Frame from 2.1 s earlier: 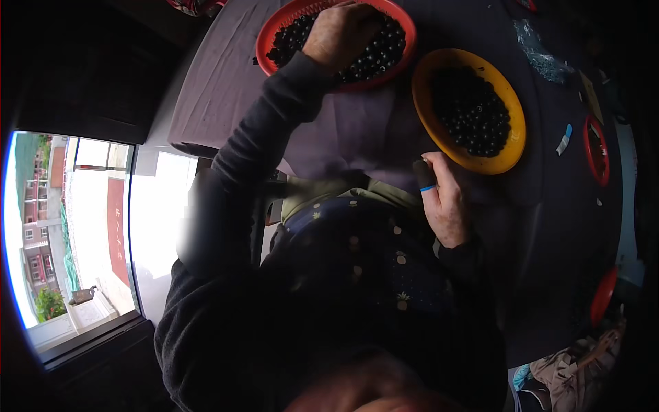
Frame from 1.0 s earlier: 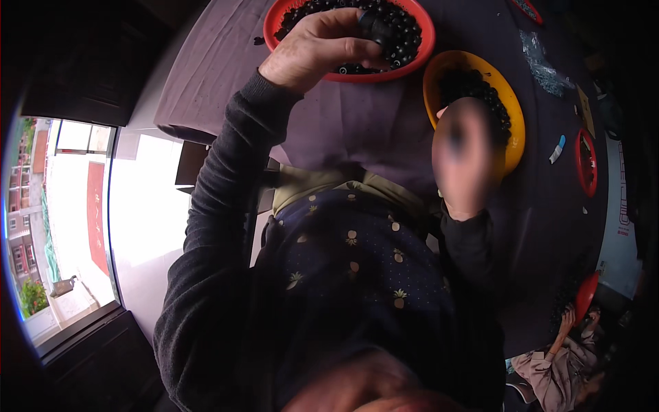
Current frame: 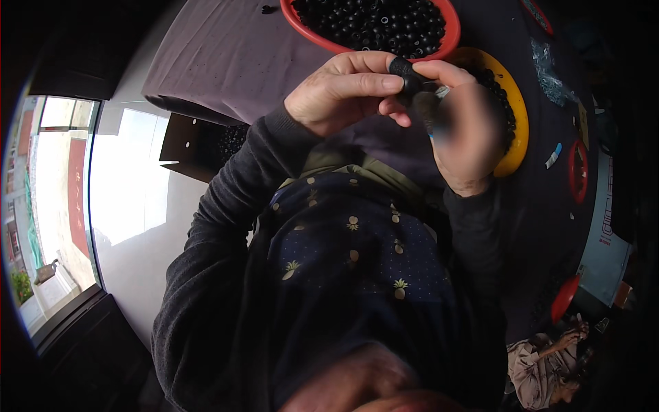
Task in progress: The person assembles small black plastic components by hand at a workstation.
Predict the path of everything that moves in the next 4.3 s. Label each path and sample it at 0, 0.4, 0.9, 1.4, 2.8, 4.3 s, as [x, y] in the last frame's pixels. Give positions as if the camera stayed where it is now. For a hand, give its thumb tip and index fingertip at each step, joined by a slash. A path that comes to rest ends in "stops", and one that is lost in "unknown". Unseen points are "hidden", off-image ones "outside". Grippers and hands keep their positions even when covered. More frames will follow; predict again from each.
right hand: [419, 98]/[422, 70] [411, 97]/[431, 83] [400, 99]/[428, 86] [402, 101]/[432, 89] [403, 100]/[438, 92] [447, 176]/[465, 159]

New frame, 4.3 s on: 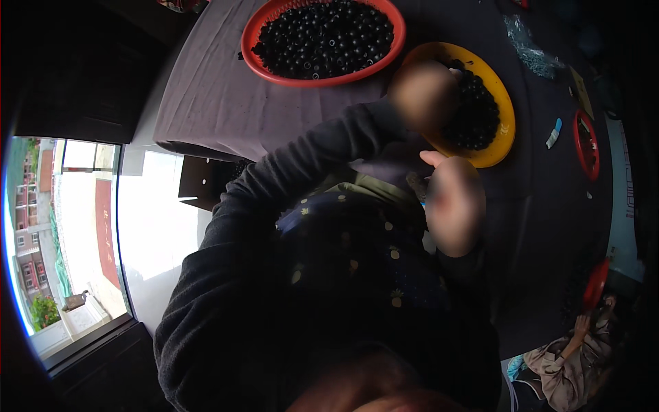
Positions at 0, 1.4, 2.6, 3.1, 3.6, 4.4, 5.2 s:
small blade with white taped handle: hidden [408, 168] [396, 83] [356, 95] [369, 82] [365, 92] [366, 101]
small black plastic bead: hidden hidden hidden [332, 100] [338, 86] [341, 92] [341, 101]
left hand: [454, 103]/[458, 82] [333, 23]/[333, 15] [311, 49]/[328, 32] [314, 111]/[344, 94] [321, 91]/[346, 77] [323, 97]/[348, 85] [320, 101]/[352, 97]
right hand: [416, 175]/[428, 153] [386, 166]/[394, 146] [368, 93]/[368, 67] [348, 110]/[318, 89] [344, 96]/[360, 73] [345, 104]/[362, 90] [341, 121]/[366, 96]

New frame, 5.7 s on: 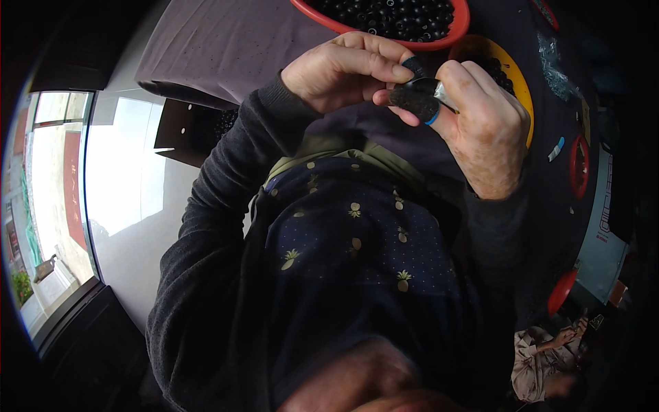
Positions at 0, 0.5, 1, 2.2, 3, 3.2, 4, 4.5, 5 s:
small blade with white taped handle: [440, 91] [438, 108] [462, 99] [460, 89] [461, 89] [461, 88] [445, 127] [476, 122] [470, 83]
small black plastic bead: [417, 76] [421, 86] [429, 71] hidden [439, 69] [438, 68] [434, 59] [432, 61] [443, 66]
left hand: [396, 71]/[425, 76] [403, 80]/[421, 81] [413, 64]/[435, 69] unknown
right hand: [413, 99]/[445, 89] [448, 106]/[447, 105] [420, 99]/[456, 94] [423, 89]/[461, 89] [424, 88]/[464, 82] [424, 86]/[464, 80] [417, 112]/[446, 70] [441, 107]/[469, 85] [432, 80]/[467, 72]

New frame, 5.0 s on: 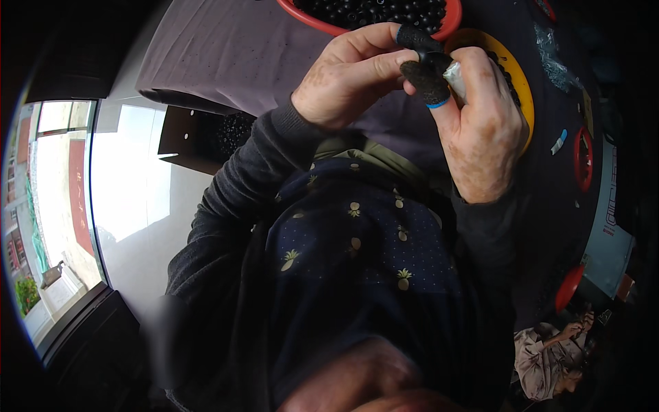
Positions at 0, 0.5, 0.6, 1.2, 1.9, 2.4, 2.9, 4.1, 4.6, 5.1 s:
small blade with white taped handle: [452, 72] [453, 74] [453, 75] [453, 73] [458, 77] [444, 77] [440, 132] hidden hidden [491, 128]
small black plastic bead: [423, 58] [425, 60] [426, 60] [425, 59] [425, 59] [427, 56] [416, 44] [447, 72] [479, 87] [480, 105]
left hand: [398, 59]/[428, 37] [399, 62]/[430, 40] [401, 64]/[432, 43] [400, 63]/[432, 39] [402, 62]/[434, 41] [402, 62]/[432, 38] [397, 41]/[428, 36] [434, 70]/[461, 68] [467, 79]/[478, 83] [471, 100]/[485, 98]
right hand: [413, 72]/[449, 62] [420, 75]/[451, 63] [417, 77]/[450, 62] [419, 74]/[450, 57] [424, 75]/[452, 64] [416, 78]/[443, 65] [406, 102]/[435, 72] [473, 120]/[505, 97] [454, 158]/[470, 147] [465, 120]/[487, 125]

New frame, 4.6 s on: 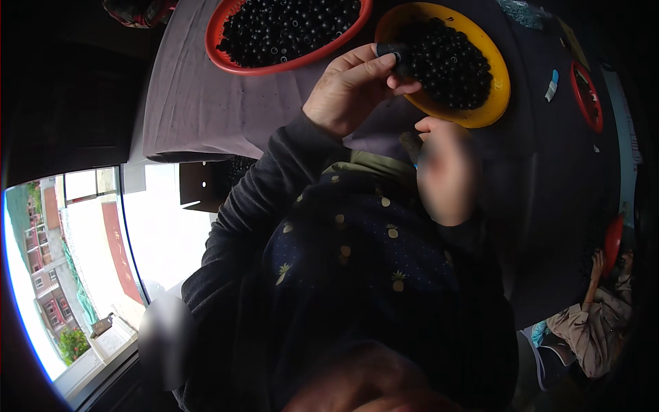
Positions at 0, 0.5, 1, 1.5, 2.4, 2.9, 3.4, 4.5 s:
small blade with white taped handle: hidden [431, 94] hidden hidden [409, 92] [401, 103] [393, 115] hidden
small black plastic bead: [401, 60] [409, 77] [400, 79] [393, 81] [383, 80] [380, 79] [371, 80] [366, 72]
left hand: [384, 58]/[398, 56] [395, 77]/[413, 67] [385, 81]/[402, 74] [379, 84]/[395, 78] [368, 86]/[388, 73] [364, 84]/[384, 71] [359, 81]/[376, 73] [352, 73]/[373, 63]
right hand: [408, 140]/[422, 122] [397, 99]/[428, 93] [393, 90]/[420, 84] [383, 96]/[415, 93] [384, 94]/[408, 91] [381, 94]/[403, 90] [376, 117]/[384, 100] [372, 127]/[382, 97]

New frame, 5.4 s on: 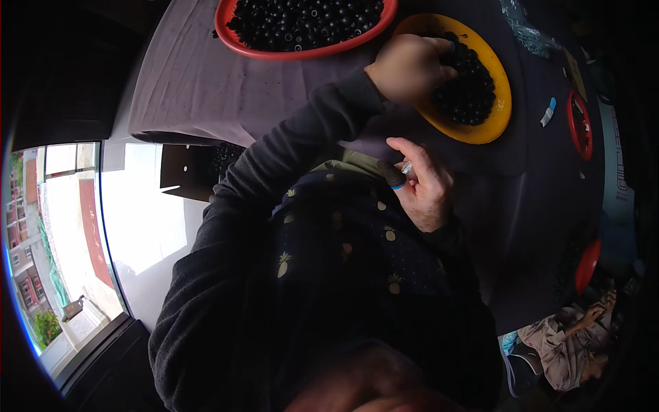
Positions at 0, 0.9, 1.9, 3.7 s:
small blade with white taped handle: [407, 168] [397, 137] [388, 73] [396, 80]
small black plastic bead: hidden hidden [348, 76] [367, 75]
left hand: [448, 73]/[445, 49] outside [333, 74]/[349, 68] [349, 79]/[369, 67]
right hand: [386, 163]/[393, 139] [397, 146]/[384, 133] [366, 91]/[360, 55] [356, 95]/[398, 83]

